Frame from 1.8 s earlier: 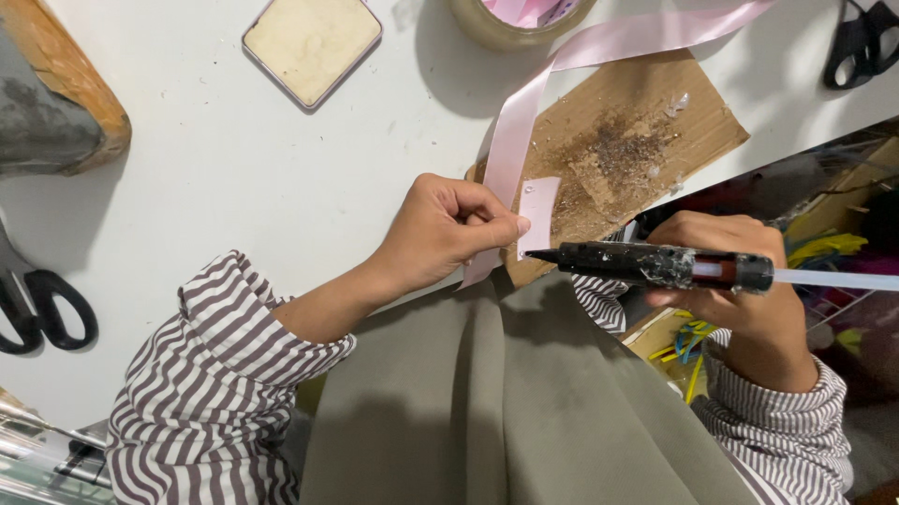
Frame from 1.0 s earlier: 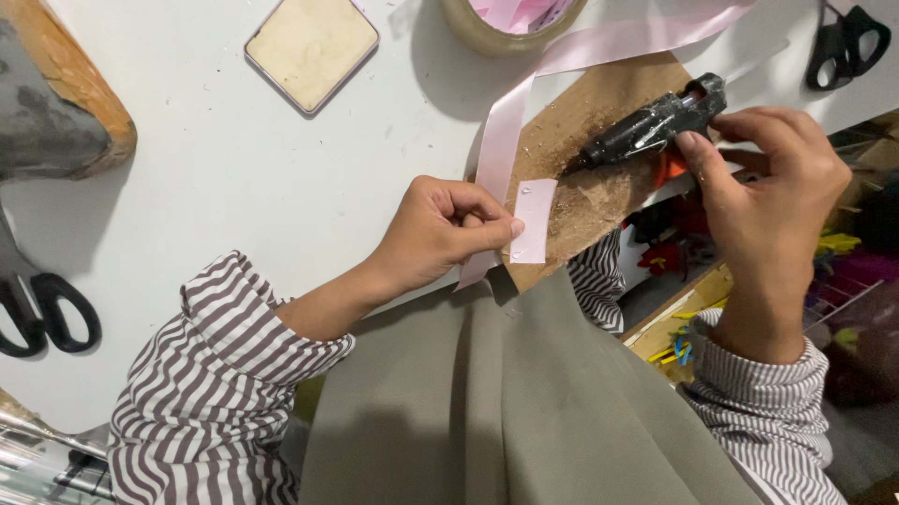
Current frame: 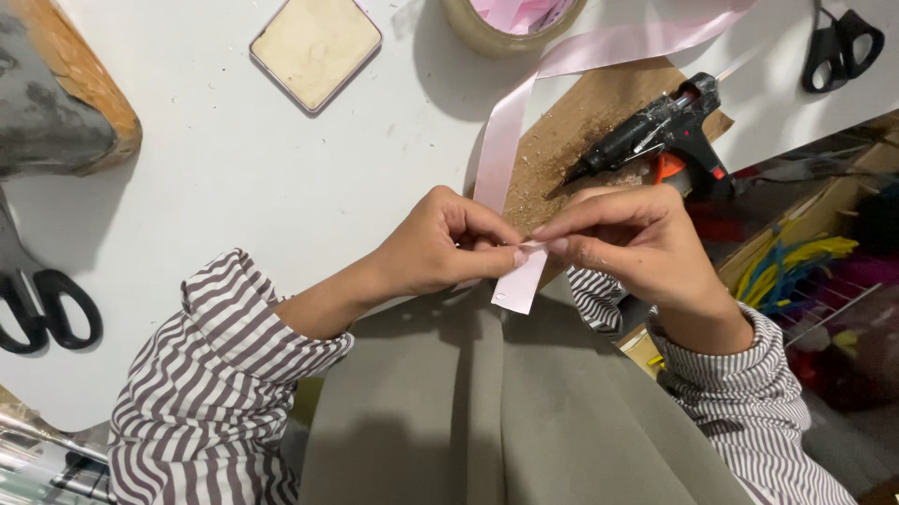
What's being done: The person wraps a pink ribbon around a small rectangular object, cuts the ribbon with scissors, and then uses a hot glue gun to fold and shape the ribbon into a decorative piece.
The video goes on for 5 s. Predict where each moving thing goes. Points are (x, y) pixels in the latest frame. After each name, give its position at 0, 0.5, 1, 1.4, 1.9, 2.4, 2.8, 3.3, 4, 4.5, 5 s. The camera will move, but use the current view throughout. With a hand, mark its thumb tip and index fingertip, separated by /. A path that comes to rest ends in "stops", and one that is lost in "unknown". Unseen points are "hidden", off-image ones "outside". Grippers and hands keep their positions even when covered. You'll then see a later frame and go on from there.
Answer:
short pink ribbon piece: (521, 278) (518, 275) (522, 262) (525, 259) (517, 201) (516, 204) (521, 208) (516, 204) (507, 208) (508, 207) (524, 217)
left hand: (526, 255)/(529, 269) (514, 263)/(532, 256) (517, 249)/(529, 248) (517, 254)/(530, 255) (503, 201)/(493, 209) (501, 194)/(511, 207) (514, 217)/(514, 243) (516, 228)/(514, 249) (517, 223)/(518, 220) (513, 234)/(515, 220) (506, 224)/(509, 217)
right hand: (550, 245)/(539, 233) (546, 254)/(539, 259) (532, 241)/(533, 234) (531, 239)/(540, 243) (607, 270)/(601, 258) (544, 231)/(530, 234) (542, 227)/(563, 208) (544, 220)/(559, 218) (534, 223)/(563, 204) (533, 219)/(538, 208) (538, 223)/(547, 217)

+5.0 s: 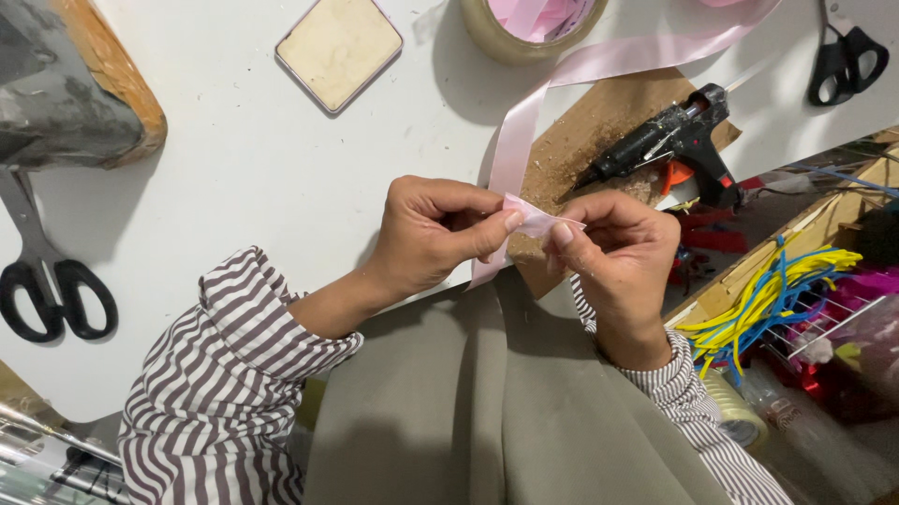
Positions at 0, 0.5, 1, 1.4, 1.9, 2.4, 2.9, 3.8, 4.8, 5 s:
black hot glue gun: (670, 135) (670, 135) (670, 135) (670, 135) (670, 135) (670, 135) (666, 133) (692, 250) (686, 238) (674, 245)
short pink ribbon piece: (535, 219) (536, 214) (530, 220) (532, 216) (530, 213) (527, 193) (511, 196) (530, 213) (525, 207) (524, 204)
left hand: (518, 224)/(522, 218) (512, 215)/(521, 207) (509, 201)/(512, 215) (512, 211)/(513, 201) (507, 201)/(508, 208) (514, 205)/(518, 178) (498, 187)/(499, 190) (520, 215)/(520, 214) (515, 208)/(517, 202) (515, 206)/(517, 202)
right hand: (548, 224)/(557, 219) (565, 231)/(570, 232) (539, 236)/(546, 235) (545, 228)/(555, 240) (545, 245)/(556, 210) (546, 218)/(554, 223) (687, 170)/(725, 99) (666, 262)/(681, 224) (656, 257)/(664, 225) (646, 270)/(658, 237)

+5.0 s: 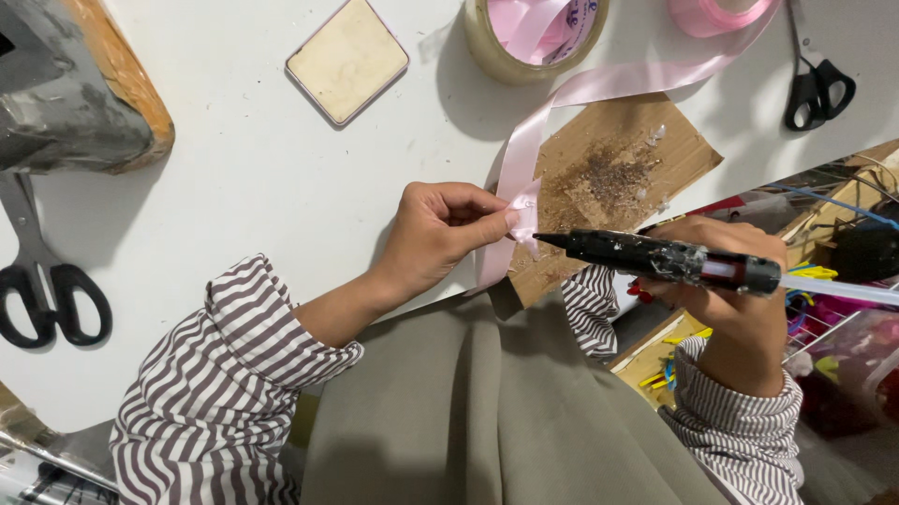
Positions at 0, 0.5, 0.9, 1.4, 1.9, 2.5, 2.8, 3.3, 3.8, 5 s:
black hot glue gun: (666, 260) (665, 247) (656, 157) (654, 146) stops
short pink ribbon piece: (524, 217) (524, 219) (524, 218) (528, 246) (522, 256) (510, 261) (513, 264) (518, 267) (526, 252) (508, 203)
left hand: (515, 220)/(517, 216) (515, 220)/(516, 218) (514, 218)/(516, 216) (520, 245)/(519, 246) (517, 247)/(525, 247) (511, 235)/(515, 245) (514, 239)/(517, 248) (522, 255)/(517, 266) (521, 248)/(522, 255) (499, 202)/(510, 209)
right hand: (639, 283)/(650, 251) (647, 273)/(659, 257) (668, 188)/(688, 199) (566, 235)/(563, 200) (541, 229)/(550, 238) (536, 238)/(530, 233) (533, 250)/(525, 239) (526, 264)/(545, 259) (556, 258)/(543, 217) (618, 192)/(621, 149)

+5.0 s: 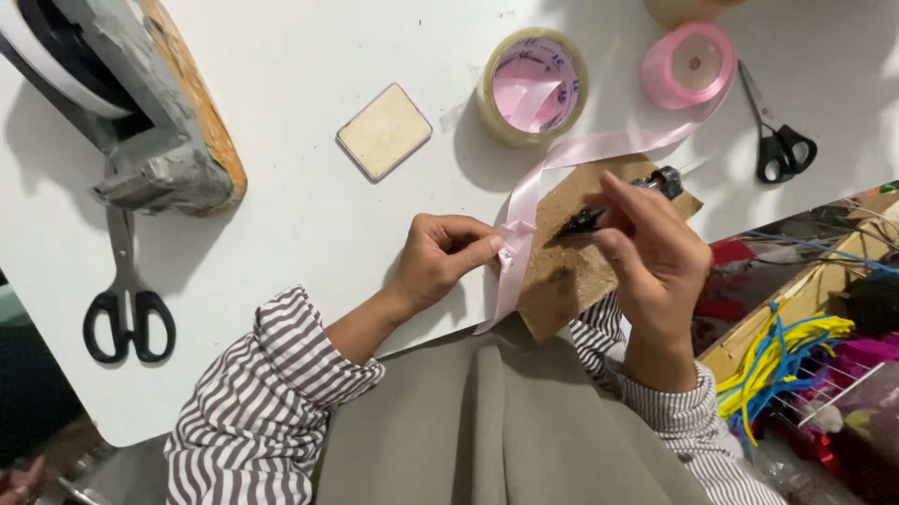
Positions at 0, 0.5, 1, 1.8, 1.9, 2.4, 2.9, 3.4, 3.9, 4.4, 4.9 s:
short pink ribbon piece: (511, 241) (494, 199) (499, 190) (493, 195) (493, 195) (493, 203) (512, 236) (501, 230) (498, 222) stops
left hand: (503, 240)/(513, 246) (482, 199)/(490, 206) (484, 197)/(492, 205) (495, 200)/(495, 224) (495, 204)/(496, 223) (493, 213)/(499, 225) (500, 238)/(504, 239) (495, 242)/(494, 239) (484, 228)/(486, 235) (489, 241)/(489, 230) (479, 226)/(478, 233)
right hand: (597, 229)/(598, 197) (713, 266)/(670, 275) (521, 220)/(510, 222) (497, 223)/(489, 227) (501, 223)/(493, 228) (503, 209)/(510, 200) (520, 243)/(528, 166) (513, 227)/(516, 223) (510, 233)/(510, 210) (502, 223)/(510, 227) (497, 234)/(508, 220)

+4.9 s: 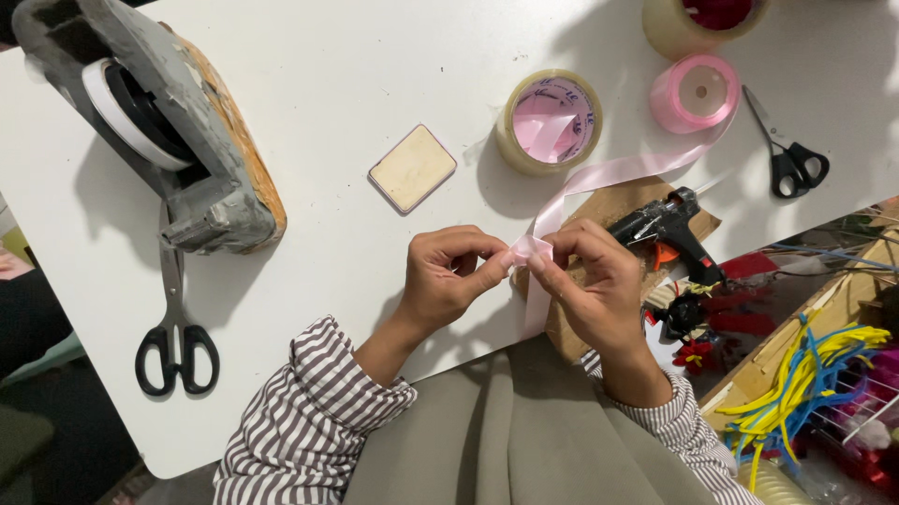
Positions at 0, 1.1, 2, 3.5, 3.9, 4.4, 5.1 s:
left hand: (512, 254)/(511, 260) (504, 245)/(502, 252) (514, 248)/(515, 250) (515, 250)/(518, 250) (525, 264)/(526, 248) (521, 254)/(519, 256) (527, 259)/(527, 257)
right hand: (528, 261)/(538, 246) (665, 264)/(650, 247) (521, 251)/(536, 243) (546, 264)/(557, 234) (552, 257)/(563, 253) (543, 264)/(553, 258) (541, 267)/(553, 263)

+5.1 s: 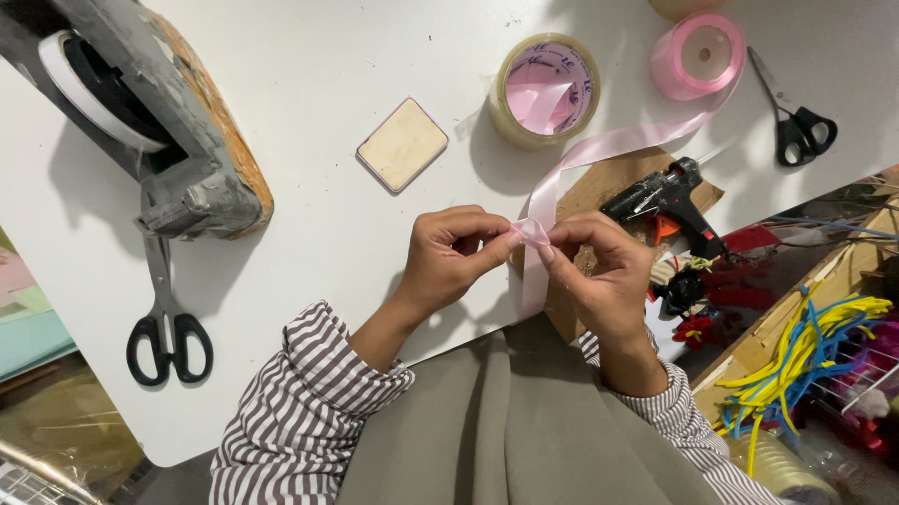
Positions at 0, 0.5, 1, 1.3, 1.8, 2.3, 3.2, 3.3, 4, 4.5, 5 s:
short pink ribbon piece: (530, 233) (710, 189) (722, 38) (640, 48) (613, 42) stops
short pink ribbon piece: hidden hidden hidden hidden hidden hidden (513, 211) (535, 240) (490, 197) (502, 200) (504, 203)
long pink satin ribbon strand: (579, 151) (579, 151) (579, 151) (579, 151) (579, 151) (579, 151) (579, 151) (579, 151) (653, 146) (712, 11) (686, 21)
left hand: (521, 236)/(520, 234) (500, 205)/(505, 188) (494, 199)/(484, 204) (481, 185)/(485, 189) (496, 197)/(495, 186) (479, 195)/(499, 190) (519, 217)/(511, 217) (536, 243)/(532, 235) (490, 198)/(482, 212) (500, 201)/(500, 209) (505, 205)/(502, 213)
right hand: (536, 245)/(547, 240) (727, 199)/(729, 206) (746, 46)/(749, 58) (666, 45)/(674, 57) (643, 66)/(639, 55) (583, 82)/(575, 95) (708, 204)/(723, 168) (697, 222)/(717, 185) (692, 163)/(694, 167) (686, 47)/(704, 44) (685, 68)/(708, 38)

